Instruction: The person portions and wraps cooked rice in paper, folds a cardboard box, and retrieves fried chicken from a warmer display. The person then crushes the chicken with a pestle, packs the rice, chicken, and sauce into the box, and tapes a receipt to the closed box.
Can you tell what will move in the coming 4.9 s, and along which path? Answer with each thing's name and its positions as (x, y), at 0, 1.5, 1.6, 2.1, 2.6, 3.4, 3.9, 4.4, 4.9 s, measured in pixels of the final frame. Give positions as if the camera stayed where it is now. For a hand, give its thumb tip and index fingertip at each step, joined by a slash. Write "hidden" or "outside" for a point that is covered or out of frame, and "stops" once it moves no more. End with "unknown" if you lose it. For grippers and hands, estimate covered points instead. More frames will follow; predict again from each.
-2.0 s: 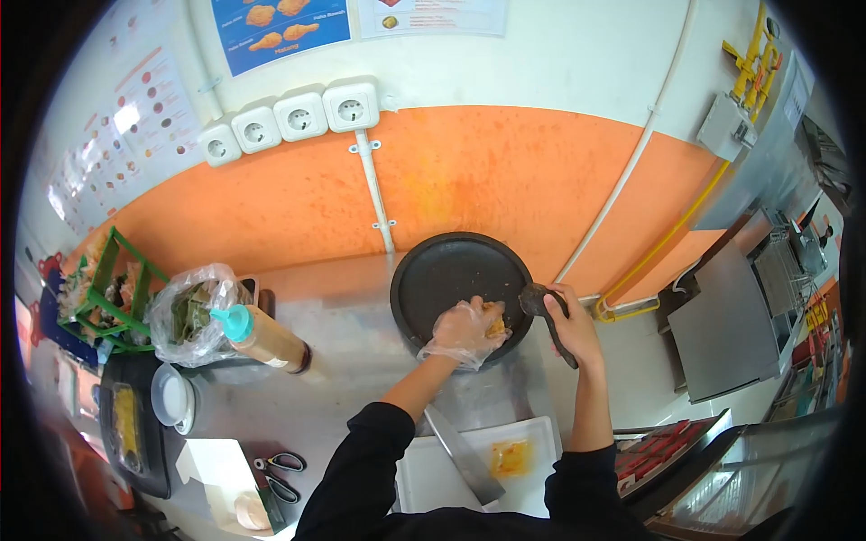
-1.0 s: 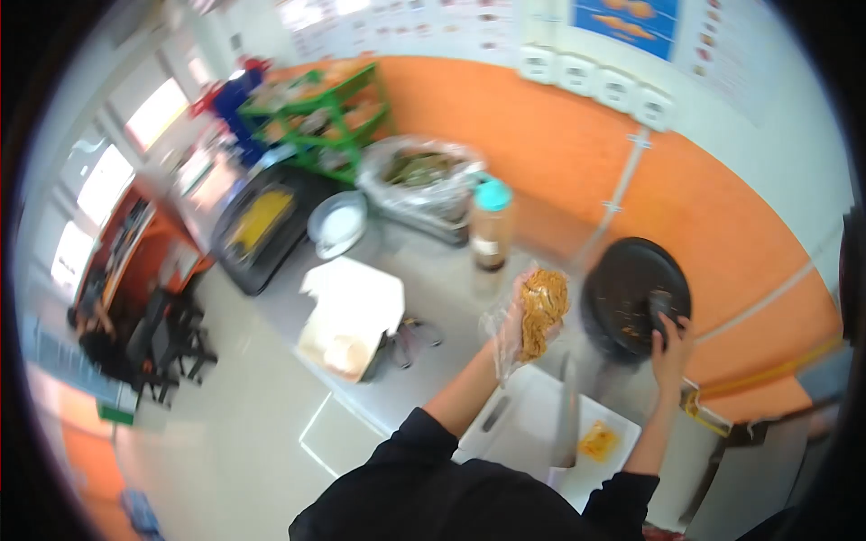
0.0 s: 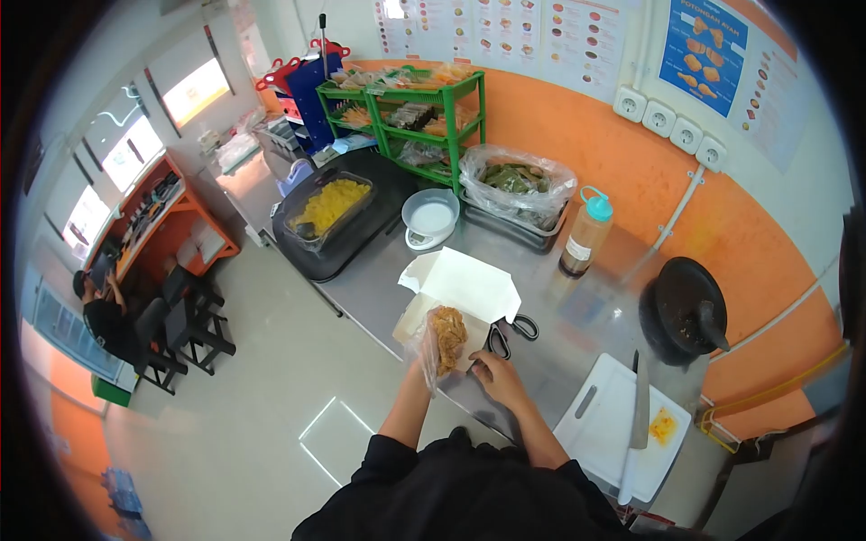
piece of fried chicken: (447, 335) (468, 336) (467, 335) (467, 337) (465, 338) (467, 336) (459, 343) stops
clear plastic glove: (425, 352) (426, 362) (427, 360) (421, 357) (415, 359) (432, 358) (357, 363) (299, 322) (458, 349)
left hand: (434, 306)/(457, 318) (459, 353)/(443, 344) (459, 349)/(444, 342) (451, 353)/(448, 343) (438, 356)/(445, 343) (462, 352)/(461, 344) (334, 345)/(317, 328) (283, 326)/(284, 289) (455, 372)/(466, 328)
right hand: (474, 366)/(470, 356) (482, 370)/(473, 356) (482, 370)/(473, 358) (483, 369)/(474, 363) (482, 370)/(474, 363) (490, 377)/(484, 369) (415, 415)/(404, 396) (317, 369)/(322, 337) (438, 377)/(470, 345)

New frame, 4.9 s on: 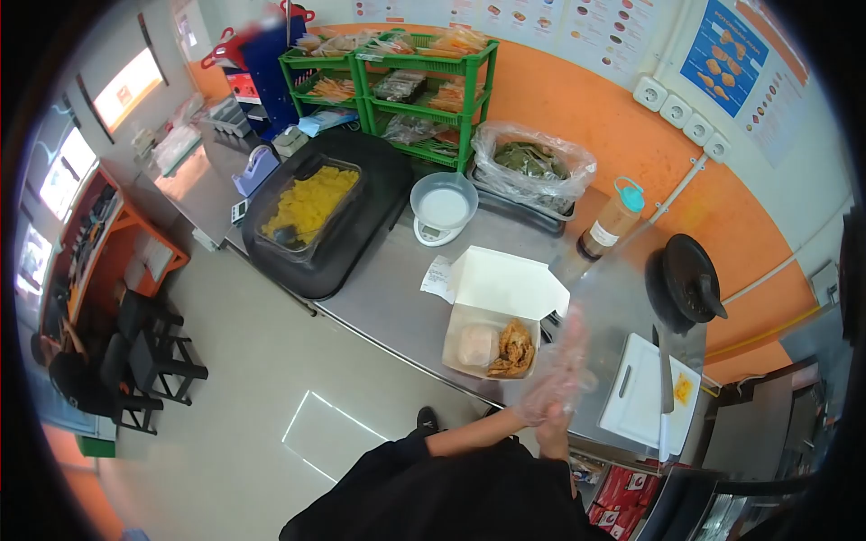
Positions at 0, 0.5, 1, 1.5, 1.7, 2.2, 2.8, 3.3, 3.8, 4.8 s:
clear plastic glove: (558, 372) (699, 343) (690, 287) stops
left hand: (566, 398)/(569, 351) (644, 397)/(659, 366) (464, 379)/(463, 363) (375, 388)/(369, 377) (314, 397)/(307, 383) (270, 350)/(268, 335) (240, 231)/(235, 224) (263, 186)/(254, 174) (320, 158)/(326, 140) (310, 153)/(306, 152)
right hand: (548, 407)/(556, 361) (705, 362)/(697, 339) (684, 278)/(679, 291) (661, 307)/(661, 310) (579, 304)/(574, 311) (313, 348)/(315, 345) (319, 244)/(327, 230) (311, 251)/(321, 226) (297, 216)/(322, 176) (302, 221)/(306, 208)

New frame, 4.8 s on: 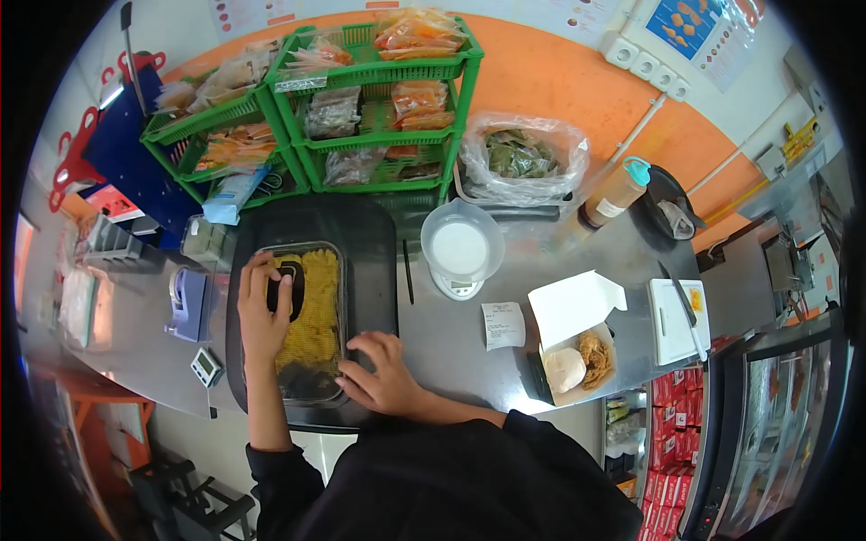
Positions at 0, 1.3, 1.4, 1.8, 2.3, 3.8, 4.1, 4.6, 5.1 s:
small green sauce packet: hidden hidden hidden hidden (530, 97) hidden (494, 104) (618, 388) (600, 401)
orange sauce packet: hidden hidden hidden hidden hidden (417, 106) (424, 110) (589, 375) (554, 376)
left hand: (283, 278)/(275, 278) (289, 279)/(274, 252) stops
right hand: (344, 378)/(343, 365) (355, 419)/(336, 350) (364, 397)/(357, 356) (528, 135)/(528, 138) (517, 98)/(521, 94) (427, 107)/(425, 102) (462, 98)/(464, 99) (608, 378)/(611, 374) (591, 406)/(607, 381)

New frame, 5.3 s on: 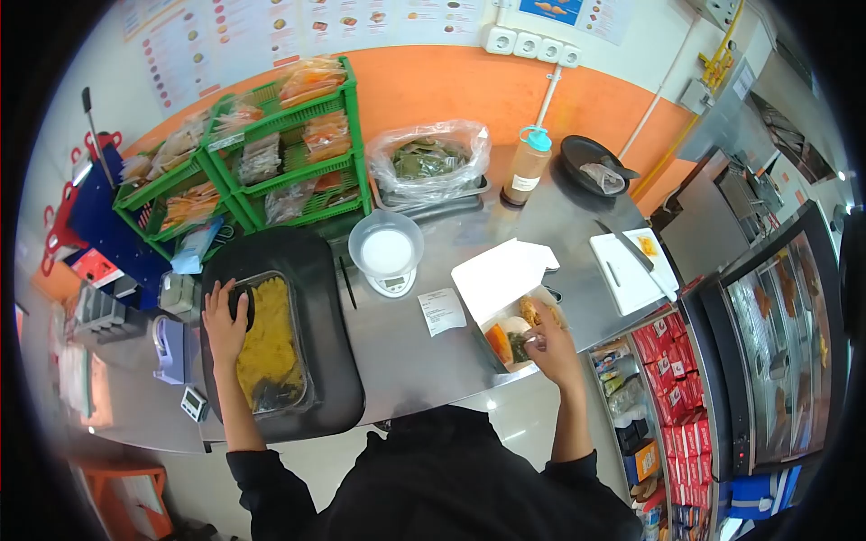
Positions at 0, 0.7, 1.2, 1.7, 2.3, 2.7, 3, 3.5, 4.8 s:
white paper receipt: (441, 311) (425, 316) (426, 328) (428, 338) stops
black pen: (348, 283) (348, 283) (387, 304) (464, 348) (454, 347) (464, 348) (468, 352) (456, 355) (460, 356)
left hand: (240, 296)/(230, 280) (408, 379)/(403, 368) (419, 347)/(417, 336) (424, 365)/(417, 341) stops
right hand: (530, 345)/(529, 305) (413, 302)/(415, 298) (388, 322)/(395, 322) (437, 347)/(440, 342) (429, 347)/(431, 345) (437, 346)/(439, 342) (440, 351)/(442, 348) (429, 357)/(430, 353) (431, 359)/(431, 356)

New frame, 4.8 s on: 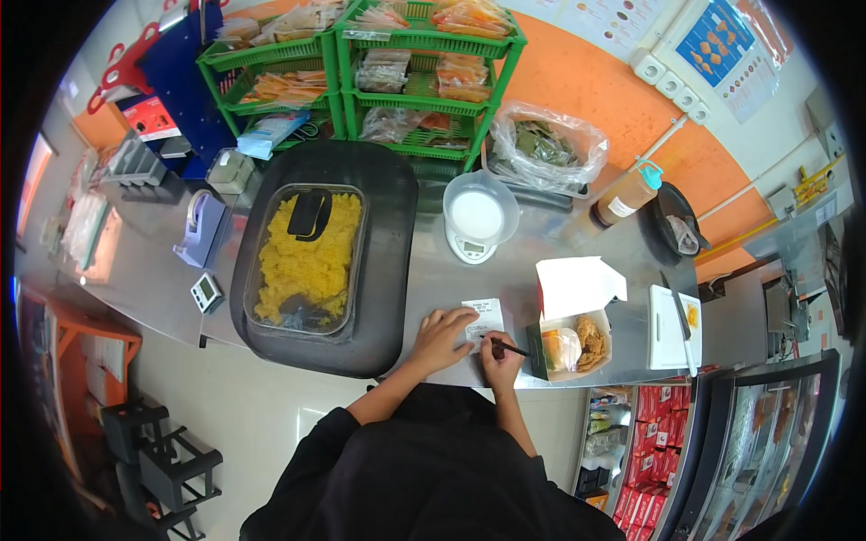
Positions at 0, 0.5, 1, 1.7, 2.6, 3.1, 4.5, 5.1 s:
red and white cardboard meal box: (574, 321) (574, 321) (574, 321) (578, 321) (587, 350) (578, 345) stops
black pen: (507, 346) (507, 337) (492, 321) (478, 312) stops
left hand: (468, 346)/(475, 316) (468, 346)/(473, 316) (468, 346)/(473, 314) (550, 295)/(536, 282) (568, 381)/(563, 347) (557, 381)/(560, 359) (575, 393)/(586, 358) (578, 389)/(588, 354)
right hand: (481, 339)/(482, 336) (486, 330)/(486, 329) (483, 330)/(493, 341) (624, 289)/(627, 278) (616, 368)/(618, 335) (614, 366)/(611, 344) (590, 375)/(590, 368) (606, 367)/(604, 364)

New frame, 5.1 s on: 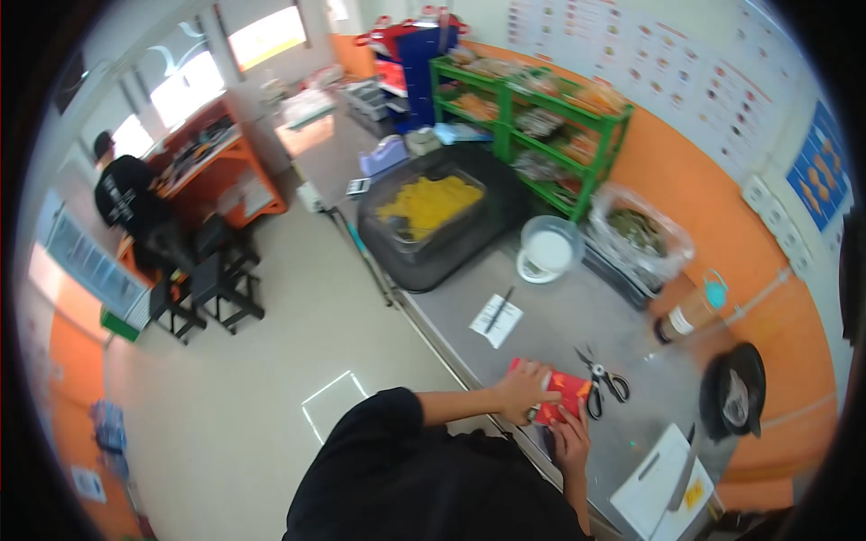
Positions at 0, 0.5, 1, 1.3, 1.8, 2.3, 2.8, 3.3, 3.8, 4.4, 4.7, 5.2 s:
red and white cardboard meal box: (552, 395) (423, 358) (282, 302) (266, 258) (271, 181) (320, 145) stops
white paper receipt: (497, 321) (497, 321) (508, 335) (413, 215) (351, 164) stops
black pen: (499, 310) (499, 310) (517, 321) (422, 207) (354, 154) stops
strip of clear tape: hidden hidden hidden hidden hidden hidden (375, 160) (367, 170) (343, 152) (316, 151) (316, 152) hidden
left hand: (522, 428)/(554, 404) (415, 394)/(416, 361) (282, 329)/(275, 303) (265, 280)/(259, 261) (269, 195)/(265, 181) (312, 159)/(316, 144) stops
right hand: (558, 424)/(559, 422) (505, 328)/(513, 330) (509, 329)/(518, 333) (420, 211)/(422, 216) (352, 161)/(358, 158) (371, 156)/(377, 160) (375, 157)/(375, 162) (367, 169)/(368, 170) (342, 150)/(343, 153) (317, 150)/(327, 144) (318, 154)/(329, 147) (358, 162)/(366, 153)

